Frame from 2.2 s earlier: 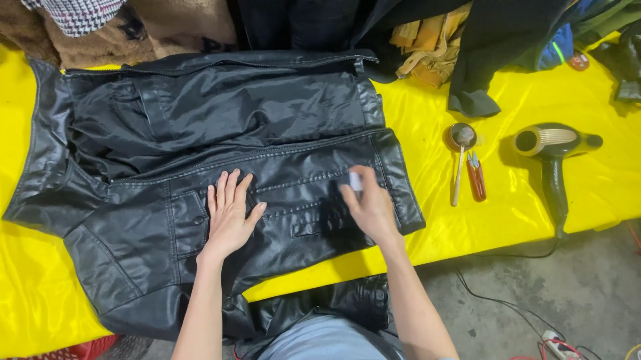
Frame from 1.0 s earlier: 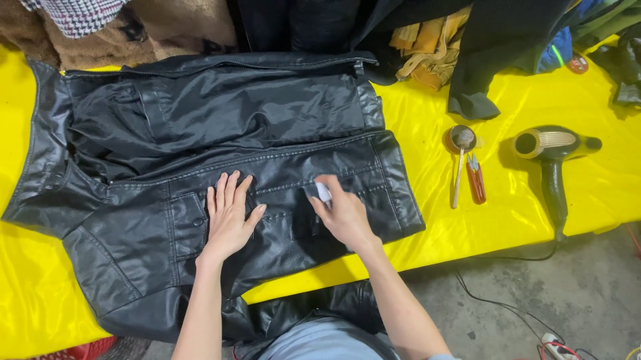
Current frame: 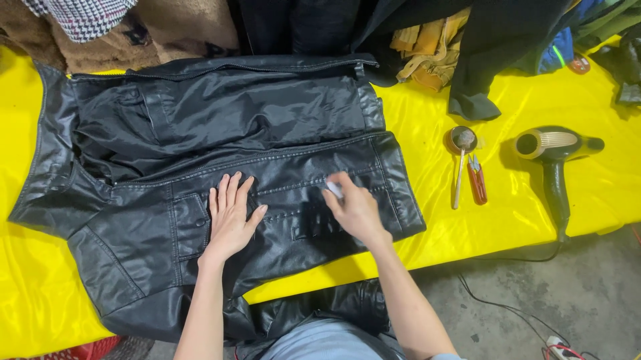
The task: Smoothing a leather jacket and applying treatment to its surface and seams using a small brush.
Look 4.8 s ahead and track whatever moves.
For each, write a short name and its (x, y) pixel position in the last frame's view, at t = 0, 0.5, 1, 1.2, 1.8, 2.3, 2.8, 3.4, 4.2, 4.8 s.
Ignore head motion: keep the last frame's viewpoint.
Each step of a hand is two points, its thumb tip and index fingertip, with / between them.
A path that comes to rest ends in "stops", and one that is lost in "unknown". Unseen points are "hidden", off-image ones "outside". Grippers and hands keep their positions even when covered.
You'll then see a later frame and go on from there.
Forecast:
small clear spray bottle with white top: (335, 190) (356, 164) (372, 171) (371, 156) (342, 184) (383, 152) (377, 159) (328, 174) (519, 176) (520, 180)
right hand: (322, 194)/(324, 183) (347, 162)/(350, 154) (360, 173)/(365, 157) (360, 156)/(365, 146) (330, 187)/(331, 177) (370, 153)/(376, 139) (366, 159)/(369, 149) (318, 179)/(319, 169) (515, 170)/(520, 167) (512, 164)/(535, 164)

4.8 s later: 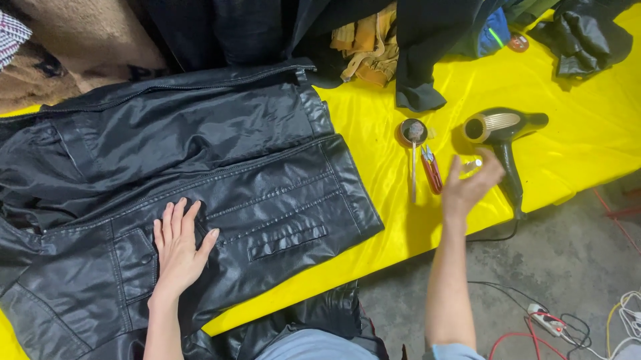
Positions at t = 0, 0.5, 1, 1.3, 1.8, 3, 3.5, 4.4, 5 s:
wooden-handled brush with fluffy gray head: (414, 163) (412, 159) (429, 157) (424, 156) (428, 157) (295, 199) (282, 208) (289, 190) (293, 197)
right hand: (457, 154)/(478, 152) (411, 176)/(420, 176) (437, 170)/(439, 165) (430, 164)/(431, 161) (431, 167)/(432, 162) (315, 221)/(306, 206) (306, 235)/(294, 213) (299, 217)/(288, 195) (306, 226)/(297, 200)

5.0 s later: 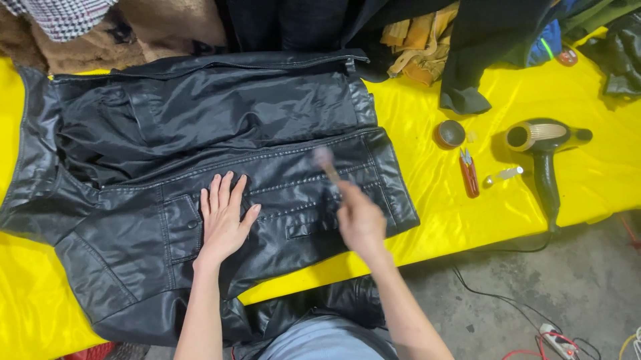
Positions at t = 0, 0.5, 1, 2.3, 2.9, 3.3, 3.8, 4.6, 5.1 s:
wooden-handled brush with fluffy gray head: (337, 180) (332, 192) (340, 182) (366, 179) (354, 174) (344, 168) (343, 175) (364, 170) (372, 162)
right hand: (347, 209)/(341, 184) (349, 224)/(341, 198) (349, 216)/(341, 189) (374, 213)/(365, 187) (359, 207)/(355, 181) (350, 201)/(345, 177) (357, 203)/(350, 180) (389, 186)/(378, 173) (386, 184)/(377, 171)

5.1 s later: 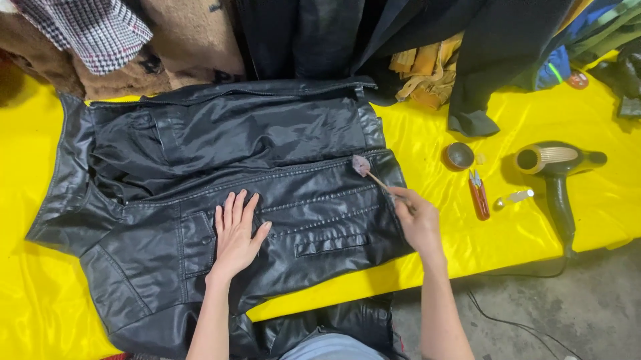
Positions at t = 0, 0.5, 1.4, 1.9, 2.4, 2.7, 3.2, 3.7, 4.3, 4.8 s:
wooden-handled brush with fluffy gray head: (381, 183) (354, 201) (334, 204) (364, 185) (348, 205) (373, 192) (375, 221) (482, 183) (478, 183) (446, 184)
right hand: (395, 205)/(385, 192) (374, 221)/(366, 204) (357, 225)/(348, 209) (371, 212)/(366, 199) (371, 226)/(364, 212) (385, 219)/(381, 205) (397, 247)/(387, 232) (490, 198)/(488, 190) (485, 190)/(482, 184) (456, 205)/(449, 195)

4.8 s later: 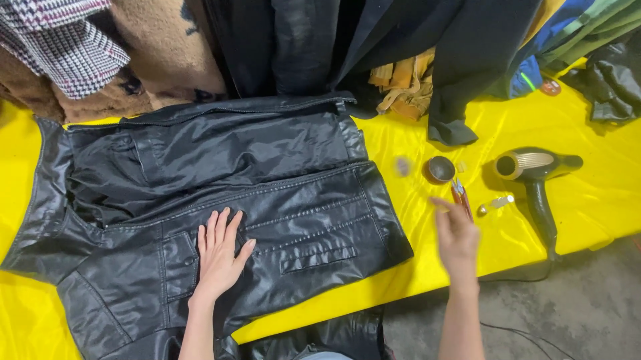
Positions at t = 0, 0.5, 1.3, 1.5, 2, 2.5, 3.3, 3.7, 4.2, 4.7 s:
wooden-handled brush with fluffy gray head: (426, 191) (383, 225) (384, 226) (350, 238) (386, 225) (368, 229) (375, 229) (388, 228) (372, 229) (321, 228)
right hand: (437, 211)/(429, 202) (399, 249)/(389, 237) (400, 248)/(390, 234) (377, 255)/(366, 244) (403, 245)/(393, 232) (381, 250)/(372, 239) (391, 253)/(381, 238) (404, 253)/(394, 237) (388, 255)/(379, 241) (342, 250)/(334, 236)

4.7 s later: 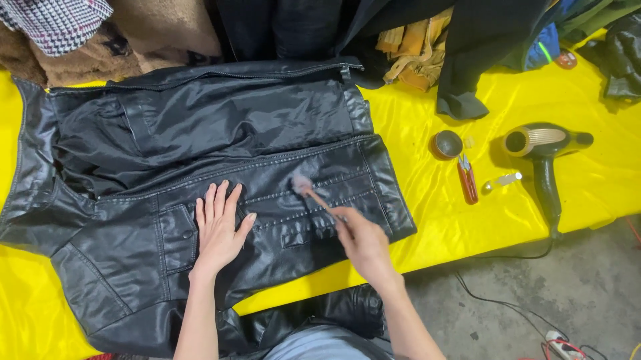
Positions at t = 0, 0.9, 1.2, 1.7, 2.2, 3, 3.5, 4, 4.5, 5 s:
wooden-handled brush with fluffy gray head: (322, 204) (348, 179) (328, 195) (355, 188) (315, 189) (349, 176) (335, 187) (329, 198) (354, 208) (375, 204)
right hand: (344, 226)/(336, 212) (361, 206)/(354, 190) (350, 214)/(340, 199) (372, 213)/(365, 201) (336, 208)/(326, 195) (363, 202)/(357, 188) (358, 208)/(348, 197) (352, 218)/(341, 206) (381, 224)/(369, 211) (398, 226)/(389, 212)

